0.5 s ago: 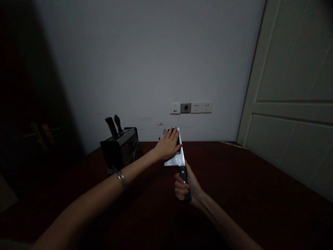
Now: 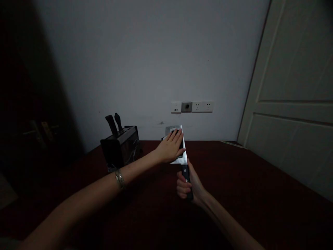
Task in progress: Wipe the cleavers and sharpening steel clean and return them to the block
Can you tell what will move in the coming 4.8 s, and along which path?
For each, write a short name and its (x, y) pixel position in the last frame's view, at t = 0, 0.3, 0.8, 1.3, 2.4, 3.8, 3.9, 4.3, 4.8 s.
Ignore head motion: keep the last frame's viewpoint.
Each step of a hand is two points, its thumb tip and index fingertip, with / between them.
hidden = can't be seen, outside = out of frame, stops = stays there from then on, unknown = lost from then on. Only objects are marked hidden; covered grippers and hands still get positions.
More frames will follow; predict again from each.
steel cleaver with black handle: (183, 159) (181, 160) (176, 156) (185, 154) (182, 149) (183, 149) (178, 158) (182, 151) (178, 160)
gray and black cleaning cloth: (175, 144) (174, 143) (171, 132) (179, 134) (175, 139) (172, 136) (167, 132) (171, 138) (168, 135)
left hand: (185, 150)/(183, 134) (185, 149)/(183, 133) (181, 134)/(178, 123) (183, 144)/(186, 133) (181, 151)/(179, 131) (190, 148)/(184, 128) (186, 141)/(179, 123) (188, 151)/(182, 130) (186, 146)/(180, 126)
right hand: (186, 162)/(187, 181) (186, 162)/(186, 182) (184, 163)/(184, 183) (190, 158)/(188, 177) (189, 159)/(186, 179) (186, 161)/(185, 183) (184, 162)/(183, 185) stops

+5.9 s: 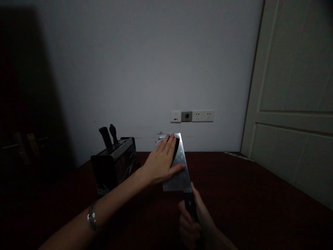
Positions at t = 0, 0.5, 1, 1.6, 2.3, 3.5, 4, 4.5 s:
steel cleaver with black handle: (180, 178) (187, 170) (185, 154) (181, 157) (178, 157) (175, 160) (177, 162) (184, 177)
gray and black cleaning cloth: (169, 149) (178, 158) (176, 167) (172, 170) (172, 167) (171, 168) (168, 168) (171, 156)
left hand: (184, 168)/(178, 139) (189, 187)/(185, 151) (192, 211)/(190, 166) (189, 216)/(194, 176) (180, 203)/(195, 185) (178, 204)/(193, 188) (175, 204)/(190, 190) (179, 180)/(190, 171)
right hand: (190, 185)/(191, 220) (194, 181)/(197, 214) (195, 181)/(198, 213) (194, 181)/(197, 211) (191, 182)/(195, 212) (191, 187)/(193, 215) (192, 186)/(195, 215) (194, 183)/(198, 214)

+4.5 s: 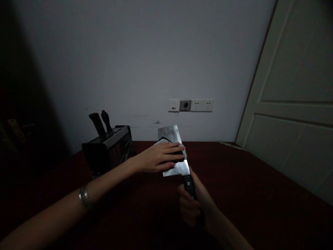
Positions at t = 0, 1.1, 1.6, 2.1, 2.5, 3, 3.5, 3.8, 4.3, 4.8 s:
steel cleaver with black handle: (180, 165) (176, 155) (188, 155) (181, 156) (179, 156) (178, 156) (181, 154) (176, 154) (175, 153) (173, 153)
gray and black cleaning cloth: (166, 144) (150, 137) (144, 144) (143, 145) (172, 161) (169, 165) (174, 167) (170, 167) (172, 170) (172, 173)
left hand: (174, 167)/(186, 159) (148, 128)/(149, 124) (142, 134)/(142, 130) (142, 135)/(142, 130) (167, 165)/(177, 162) (172, 172)/(177, 170) (175, 173)/(180, 170) (172, 172)/(177, 170) (171, 175)/(175, 175) (172, 176)/(173, 177)
right hand: (188, 171)/(192, 199) (185, 168)/(180, 190) (186, 168)/(183, 179) (174, 178)/(180, 189) (171, 184)/(175, 189) (169, 184)/(173, 188) (168, 186)/(172, 188) stops

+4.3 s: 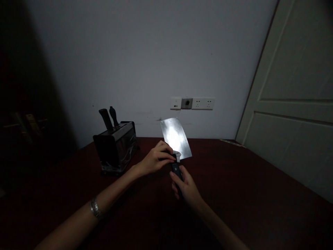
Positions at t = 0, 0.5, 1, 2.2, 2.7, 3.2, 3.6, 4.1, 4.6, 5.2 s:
steel cleaver with black handle: (177, 144) (176, 144) (177, 143) (182, 144) (184, 140) (177, 135) (173, 141) (162, 132) (154, 123) (131, 103)
gray and black cleaning cloth: (175, 156) (175, 158) (181, 161) (168, 168) (164, 166) (164, 168) stops
left hand: (174, 161)/(177, 162) (174, 162)/(176, 164) (179, 162)/(179, 163) (164, 166)/(168, 164) (165, 172)/(162, 164) (169, 168)/(174, 154) (172, 150)/(175, 140) (157, 126)/(162, 124) (151, 112)/(157, 96) (72, 96)/(76, 94)
right hand: (170, 172)/(174, 175) (170, 172)/(174, 176) (171, 172)/(173, 175) (176, 166)/(178, 171) (172, 153)/(170, 155) (170, 138)/(168, 146) (173, 130)/(165, 139) (173, 125)/(171, 124) (151, 119)/(146, 115) (125, 71)/(129, 73)

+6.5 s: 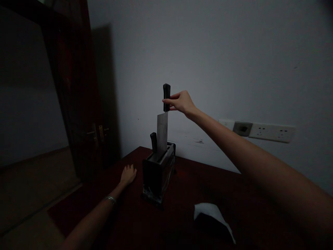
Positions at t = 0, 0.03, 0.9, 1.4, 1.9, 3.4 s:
steel cleaver with black handle: (163, 126) (163, 126) (162, 129) (162, 129) hidden (165, 140)

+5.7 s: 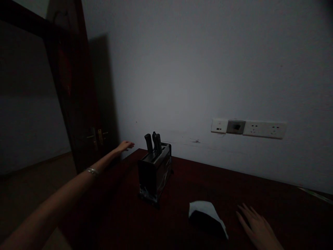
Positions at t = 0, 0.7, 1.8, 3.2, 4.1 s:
sharpening steel with black handle: (154, 138) (154, 137) (155, 133) (154, 120) (157, 104)
left hand: (135, 141)/(135, 145) (152, 138)/(160, 137) (152, 134)/(158, 134) (150, 104)/(156, 105) (153, 76)/(156, 78)
right hand: (240, 219)/(235, 213) (242, 220)/(237, 212) (241, 218)/(237, 211) (242, 220)/(237, 213) (240, 204)/(237, 198)

